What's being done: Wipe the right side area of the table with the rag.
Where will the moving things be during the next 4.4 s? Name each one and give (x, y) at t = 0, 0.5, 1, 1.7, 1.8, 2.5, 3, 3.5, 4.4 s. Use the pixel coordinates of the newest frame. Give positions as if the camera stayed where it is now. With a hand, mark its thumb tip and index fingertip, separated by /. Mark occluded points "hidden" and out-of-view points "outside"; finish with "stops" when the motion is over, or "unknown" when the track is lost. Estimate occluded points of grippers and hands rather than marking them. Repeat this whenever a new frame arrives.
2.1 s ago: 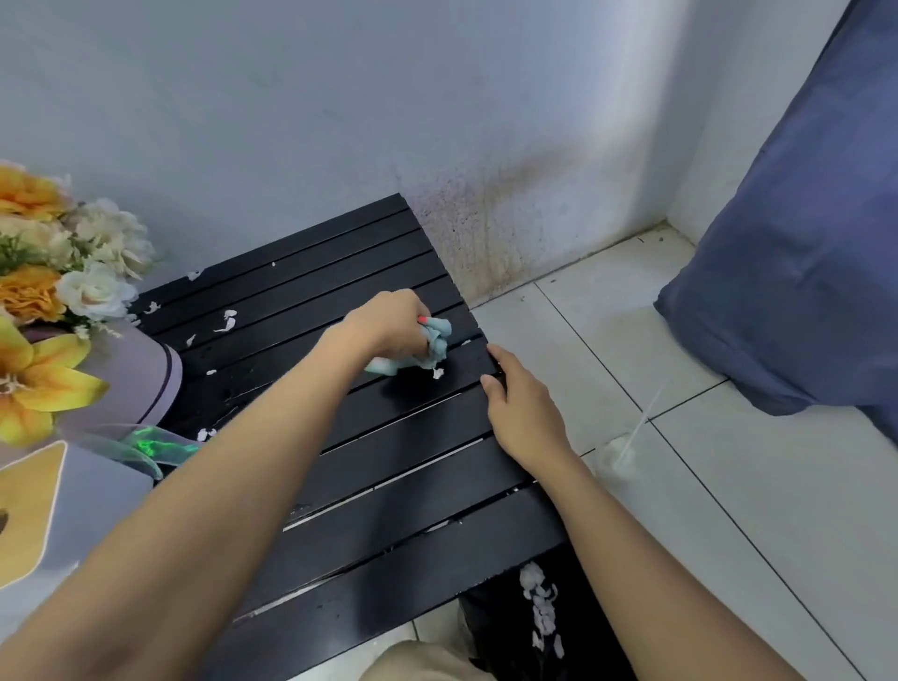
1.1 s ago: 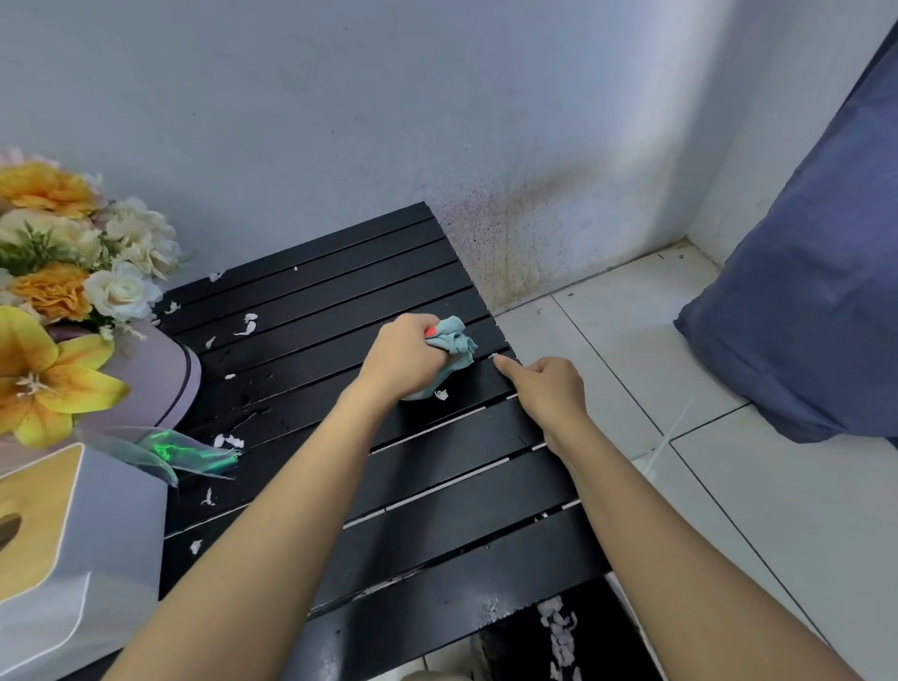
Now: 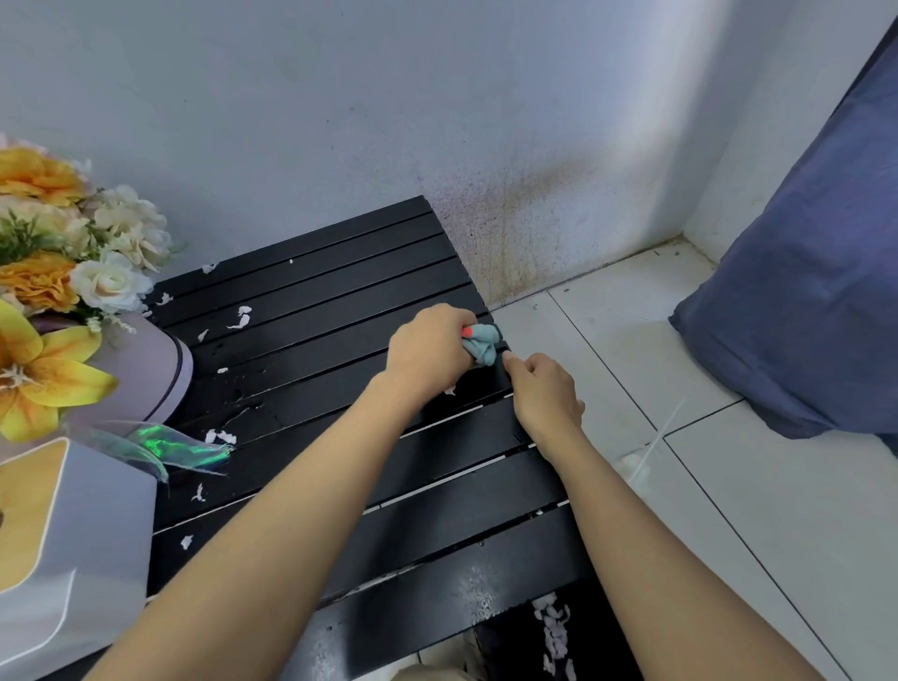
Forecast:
mint green rag: (478, 344) (427, 404) (470, 424) (547, 669) (539, 646) (446, 551) (499, 587) (505, 592) (260, 215)
left hand: (464, 342)/(467, 349) (443, 420)/(438, 369) (474, 456)/(498, 392) outside/(595, 632) (502, 655)/(575, 605) (422, 511)/(387, 499) (477, 541)/(447, 520) (482, 541)/(449, 517) (265, 212)/(270, 219)
right hand: (514, 349)/(523, 382) (520, 375)/(505, 409) (593, 475)/(559, 495) (588, 474)/(576, 497) (596, 469)/(584, 462) (496, 511)/(460, 498) (555, 573)/(555, 547) (605, 639)/(581, 626) (440, 261)/(444, 251)

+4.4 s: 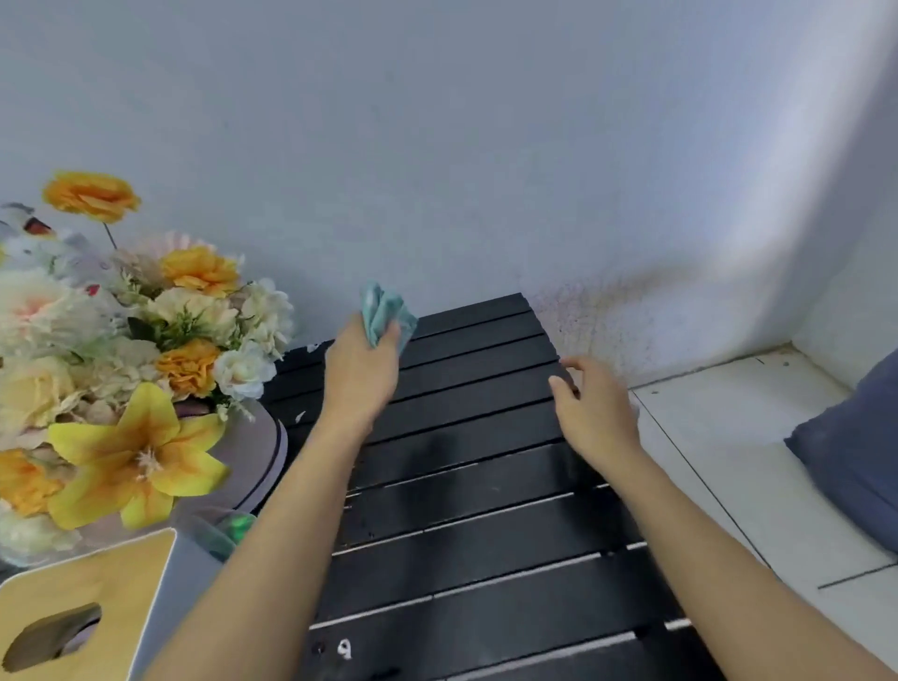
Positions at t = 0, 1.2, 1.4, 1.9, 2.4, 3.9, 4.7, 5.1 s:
mint green rag: (386, 317) (361, 345) (516, 328) (377, 358) (362, 388) (577, 442) (625, 518) (430, 580)
left hand: (392, 316)/(393, 321) (360, 356)/(344, 348) (521, 334)/(503, 316) (397, 373)/(364, 362) (377, 396)/(352, 380) (604, 508)/(573, 446) (644, 584)/(616, 510) (470, 637)/(426, 592)
right hand: (555, 374)/(557, 362) (535, 373)/(549, 345) (549, 376)/(547, 343) (558, 371)/(551, 346) (561, 372)/(553, 348) (590, 440)/(573, 458) (695, 540)/(659, 563) (683, 579)/(638, 575)

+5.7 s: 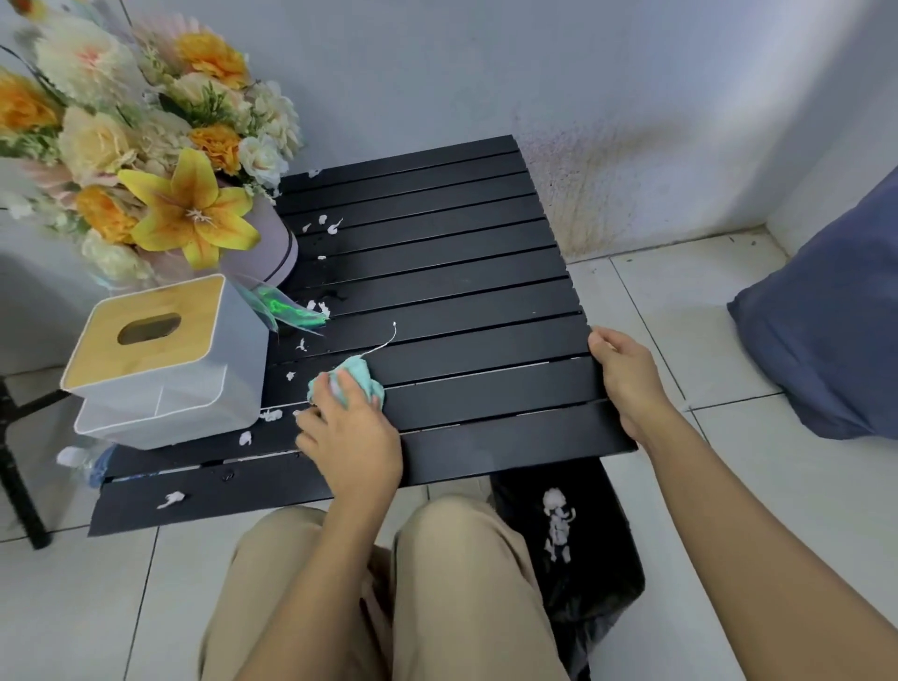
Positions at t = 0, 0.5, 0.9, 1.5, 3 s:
mint green rag: (351, 385) (480, 404) (498, 394) (491, 332) (380, 418)
left hand: (371, 415)/(342, 392) (478, 440)/(468, 386) (505, 438)/(495, 374) (487, 365)/(488, 330) (348, 394)/(342, 369)
right hand: (595, 334)/(579, 334) (618, 388)/(585, 406) (605, 387)/(582, 405) (609, 385)/(589, 407) (389, 390)/(396, 362)

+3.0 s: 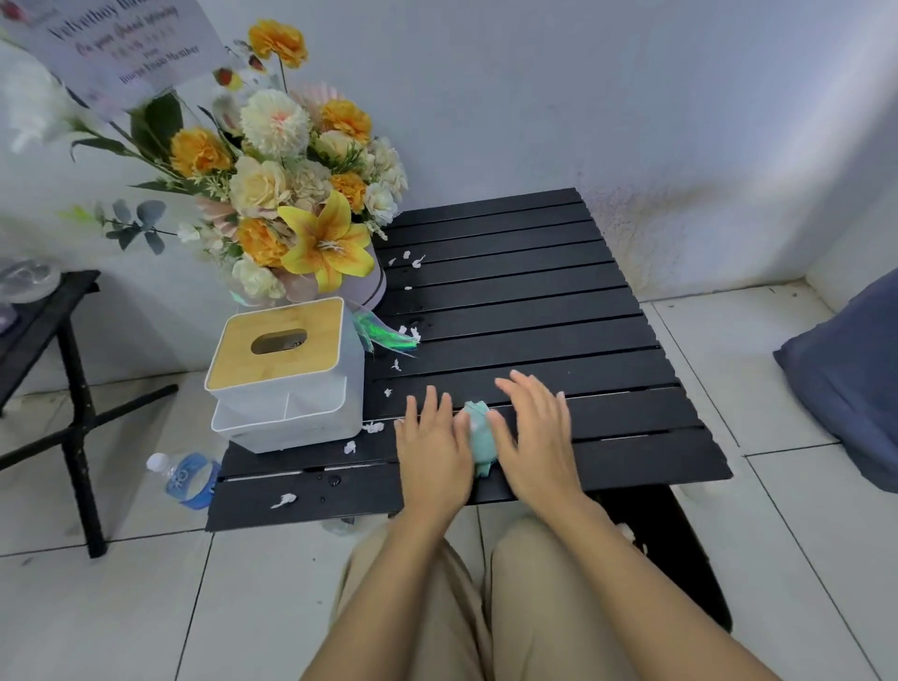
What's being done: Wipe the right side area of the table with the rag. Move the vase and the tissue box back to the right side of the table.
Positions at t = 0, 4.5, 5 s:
flower arrangement in round pink vase: (292, 201) (537, 147) (526, 134)
left hand: (455, 410)/(442, 389) (484, 203)/(507, 211) (455, 269)/(453, 260)

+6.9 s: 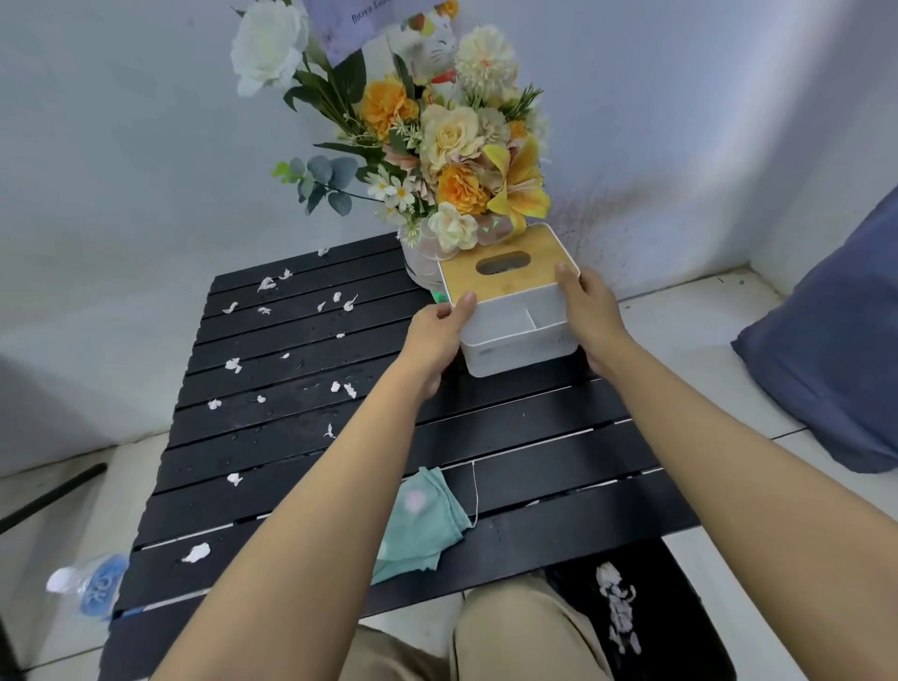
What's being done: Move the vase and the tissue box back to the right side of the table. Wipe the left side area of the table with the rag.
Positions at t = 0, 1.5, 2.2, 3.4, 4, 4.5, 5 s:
mint green rag: (420, 522) (206, 288) (238, 257) (301, 264) (230, 277) (274, 274) (382, 251)
left hand: (473, 291)/(478, 315) (213, 279)/(221, 297) (238, 256)/(244, 266) (309, 256)/(309, 256) (239, 285)/(231, 283) (270, 287)/(271, 273) (371, 266)/(377, 251)
right hand: (561, 264)/(553, 274) (364, 298)/(367, 280) (367, 295)/(367, 282) (373, 298)/(371, 276) (381, 299)/(374, 281) (380, 300)/(379, 285) (381, 302)/(380, 289)

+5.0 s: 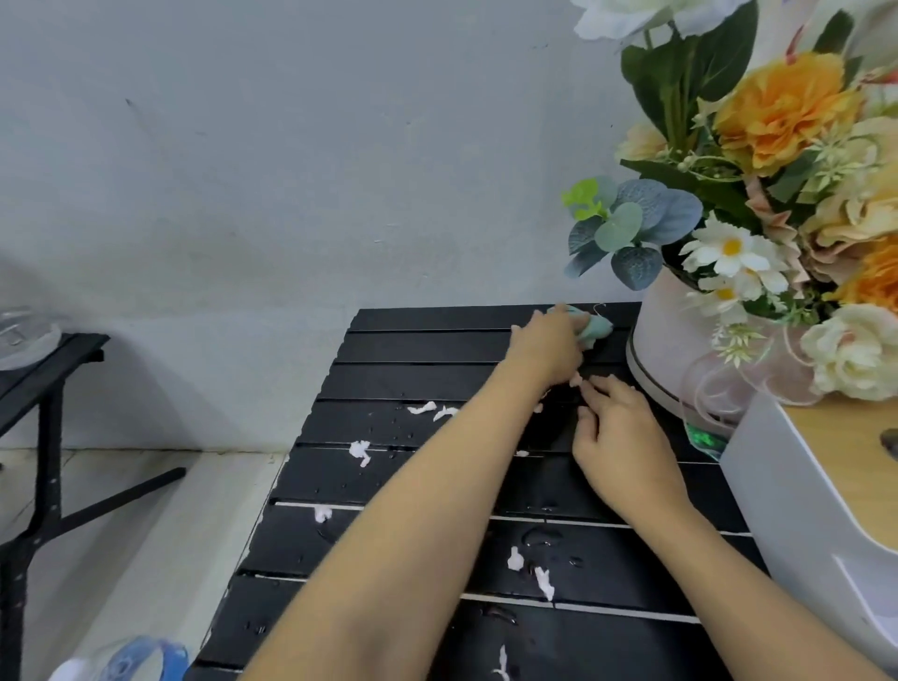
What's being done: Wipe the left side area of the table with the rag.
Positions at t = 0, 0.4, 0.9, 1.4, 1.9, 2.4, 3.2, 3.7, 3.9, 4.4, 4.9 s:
mint green rag: (586, 329) (375, 345) (568, 449) (563, 447) (551, 494) outside outside outside outside outside outside
left hand: (570, 348)/(578, 327) (381, 361)/(382, 347) (551, 460)/(587, 434) (542, 467)/(577, 439) (528, 525)/(571, 496) outside/(557, 646) outside outside outside outside outside
right hand: (589, 412)/(583, 387) (612, 463)/(617, 422) (633, 475)/(635, 423) (654, 575)/(655, 529) (654, 566)/(650, 505) outside outside outside outside outside outside

